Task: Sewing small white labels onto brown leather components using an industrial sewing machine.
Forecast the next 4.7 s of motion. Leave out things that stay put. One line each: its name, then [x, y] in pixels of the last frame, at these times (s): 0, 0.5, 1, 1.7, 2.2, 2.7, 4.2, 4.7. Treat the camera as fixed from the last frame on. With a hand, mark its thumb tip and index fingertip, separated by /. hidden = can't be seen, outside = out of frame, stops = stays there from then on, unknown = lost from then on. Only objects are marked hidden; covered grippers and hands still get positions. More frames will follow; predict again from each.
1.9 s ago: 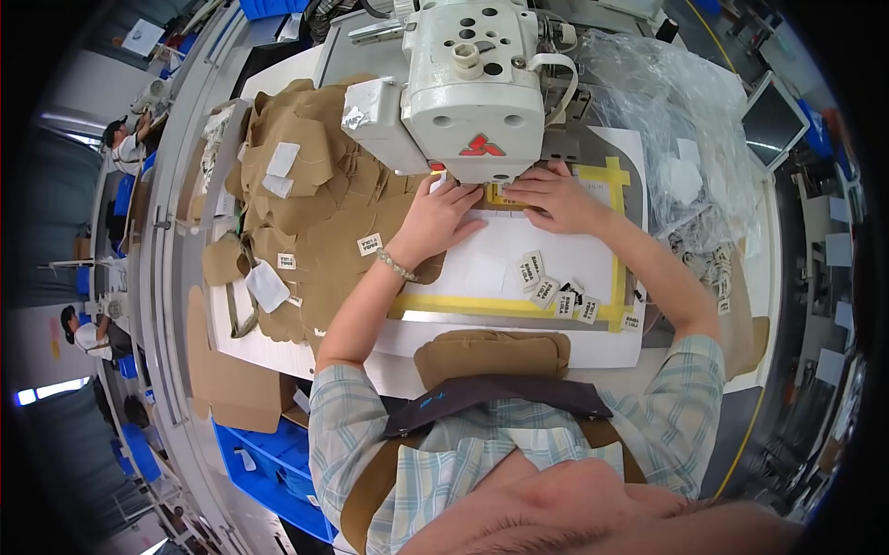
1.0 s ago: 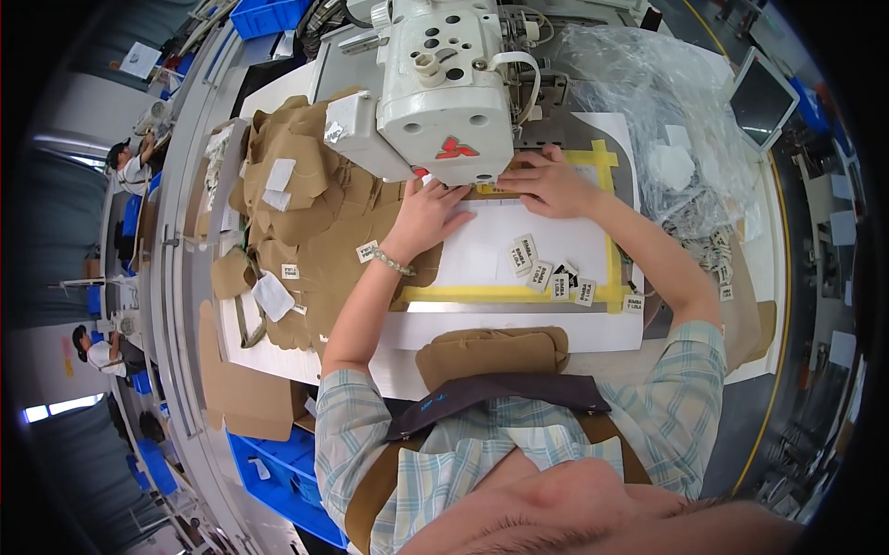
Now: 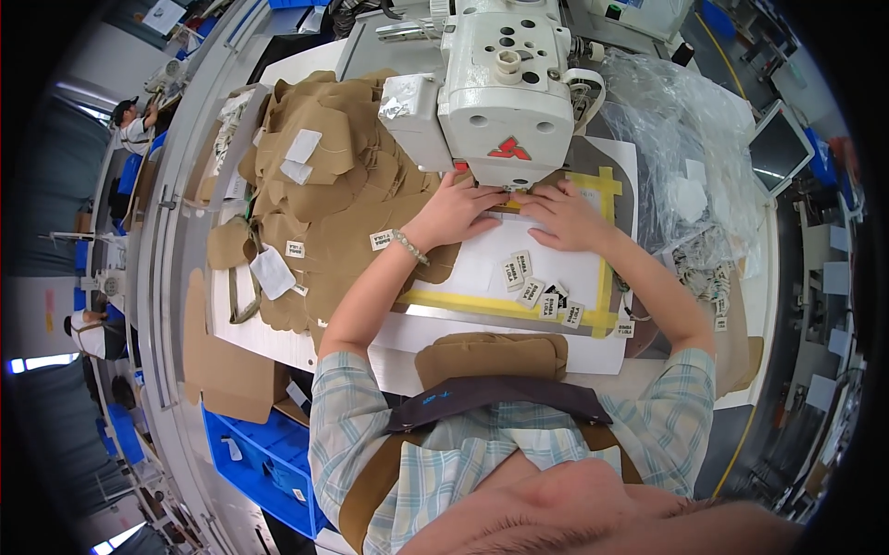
brown leather piece with white label: [517, 203] [507, 196] [501, 181] [485, 158] [498, 177] [510, 194] [517, 193] [512, 187]
left hand: [494, 221]/[505, 197] [485, 217]/[495, 195] [472, 209]/[485, 188] [455, 190]/[462, 174] [466, 205]/[480, 188] [484, 214]/[498, 194] [490, 218]/[505, 197] [488, 203]/[501, 183]
right hand: [533, 232]/[523, 211] [522, 230]/[514, 208] [483, 296]/[486, 283] [573, 396]/[578, 397] [552, 393]/[553, 389] [526, 220]/[516, 204] [527, 224]/[518, 210] [535, 215]/[528, 208]

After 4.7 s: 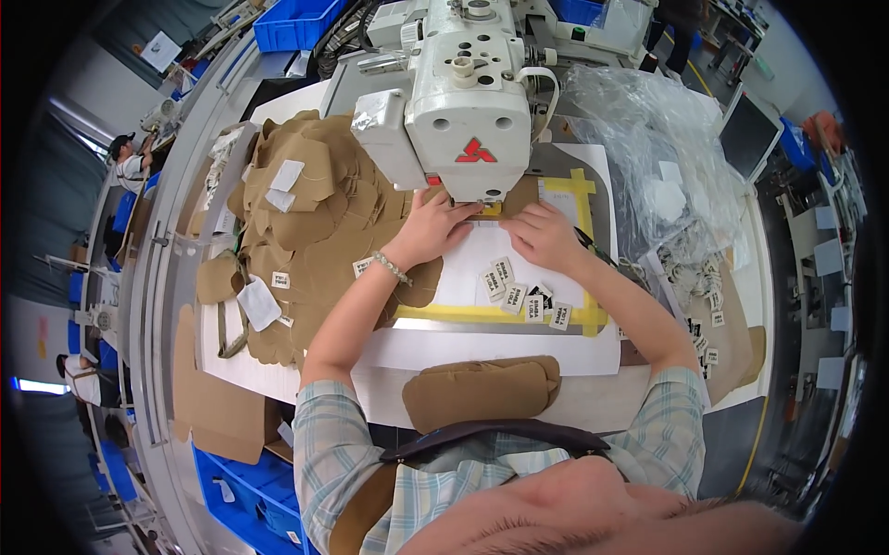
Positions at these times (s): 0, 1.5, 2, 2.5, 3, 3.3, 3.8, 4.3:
brown leather piece with white label: [489, 210] [493, 211] [438, 236] [380, 254] [377, 251] [373, 252] [361, 247] [355, 255]
thread snips: [589, 243] [589, 243] [595, 254] [600, 265] [469, 234] [513, 233] [580, 235] [624, 263]
left hand: [467, 228]/[479, 207] [451, 205]/[455, 197] [419, 263]/[431, 253] [346, 284]/[349, 264] [341, 277]/[341, 258] [335, 276]/[334, 257] [394, 278]/[395, 252] [478, 303]/[479, 292]
right hand: [515, 234]/[507, 228] [539, 198]/[537, 190] [567, 252]/[574, 228] [604, 272]/[613, 266] [476, 241]/[460, 219] [476, 234]/[458, 216] [580, 243]/[579, 215] [623, 270]/[627, 246]

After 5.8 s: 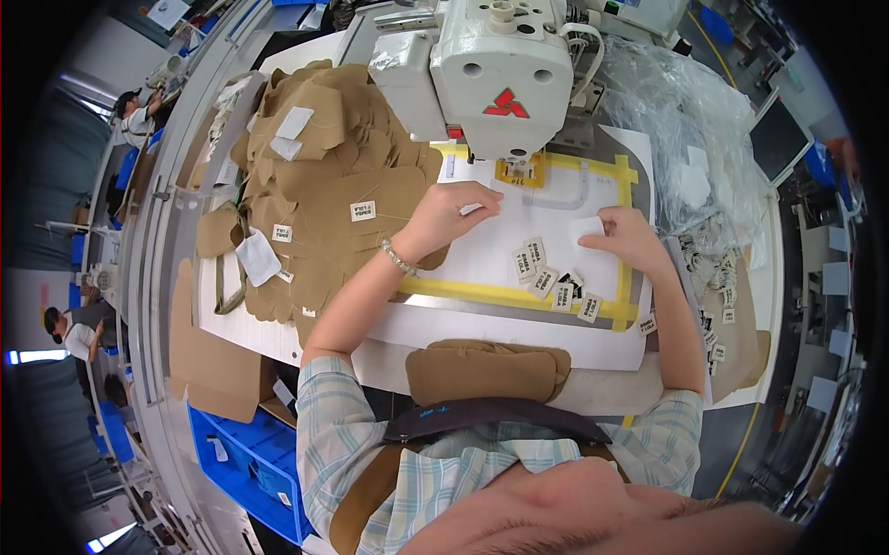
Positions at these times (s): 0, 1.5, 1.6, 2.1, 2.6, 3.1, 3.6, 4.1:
small white backing patch: [589, 229] [522, 172] stops
left hand: [492, 207]/[491, 203] [496, 228]/[509, 191] [496, 228]/[508, 190] [498, 227]/[508, 190] [500, 227]/[509, 191] [499, 228]/[509, 191] [480, 234]/[494, 192] [487, 365]/[501, 336]
right hand: [584, 239]/[600, 238] [546, 229]/[538, 194] [545, 228]/[538, 194] [548, 220]/[543, 193] [545, 219]/[538, 193] [547, 214]/[541, 188] [564, 235]/[561, 201] [547, 370]/[545, 337]

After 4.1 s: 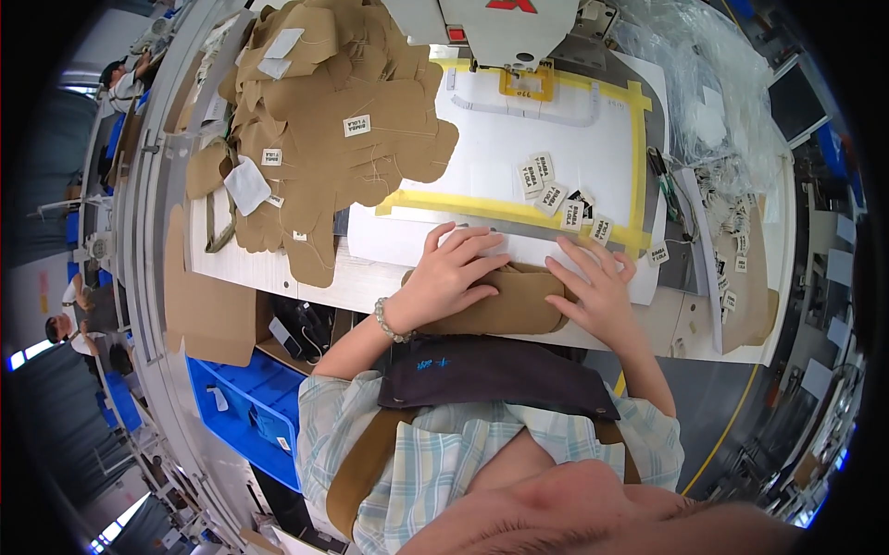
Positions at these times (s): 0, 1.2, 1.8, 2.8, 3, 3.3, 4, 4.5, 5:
brown leather piece: [503, 301] [502, 300] [497, 289] [523, 101] stops
left hand: [490, 291]/[505, 258] [515, 300]/[515, 290] [440, 291]/[429, 270] [465, 85]/[472, 81] [466, 80]/[463, 76] [465, 84]/[462, 79] [463, 88]/[461, 82] [472, 142]/[466, 94] [477, 146]/[471, 98]
right hand: [554, 299]/[553, 263] [542, 308]/[556, 297] [558, 303]/[568, 298] [579, 96]/[570, 86] [580, 90]/[574, 81] [582, 90]/[580, 79] [580, 96]/[577, 86] [586, 147]/[592, 117] [584, 151]/[590, 120]

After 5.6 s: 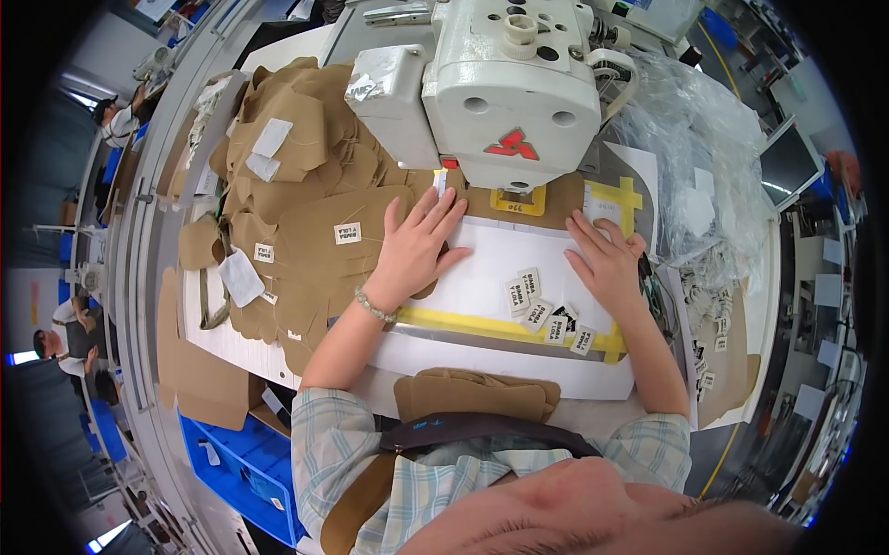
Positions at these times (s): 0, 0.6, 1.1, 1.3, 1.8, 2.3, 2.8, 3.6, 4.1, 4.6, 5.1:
right hand: [569, 254]/[574, 223] [566, 246]/[575, 204] [565, 253]/[570, 217] [568, 253]/[573, 222] [570, 253]/[575, 222] [570, 257]/[572, 225] [568, 258]/[574, 222] [564, 254]/[571, 219] [565, 255]/[572, 219] [566, 244]/[573, 208] [565, 256]/[571, 228]

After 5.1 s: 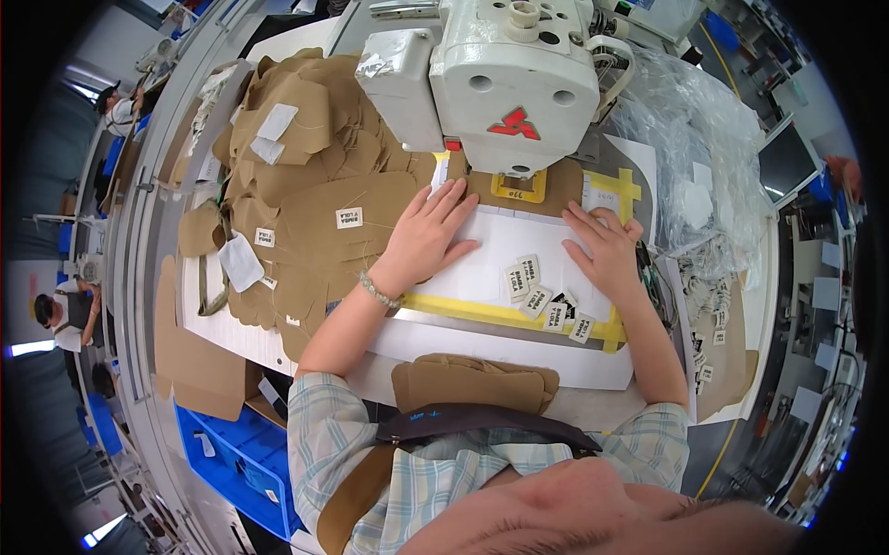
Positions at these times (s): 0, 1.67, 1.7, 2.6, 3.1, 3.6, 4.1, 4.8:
small white printed label: [522, 277] [522, 277] [522, 277] [522, 252] [513, 238] [507, 249] [516, 184] [521, 183]
left hand: [473, 242]/[473, 196] [477, 239]/[485, 209] [484, 247]/[494, 220] [513, 255]/[524, 234] [505, 235]/[502, 232] [508, 243]/[508, 237] [506, 236]/[509, 193] [517, 238]/[511, 188]
right hand: [565, 244]/[570, 216] [580, 244]/[580, 225] [579, 249]/[578, 231] [521, 271]/[531, 266] [494, 250]/[502, 256] [517, 244]/[517, 241] [522, 178]/[527, 179] [529, 192]/[533, 186]

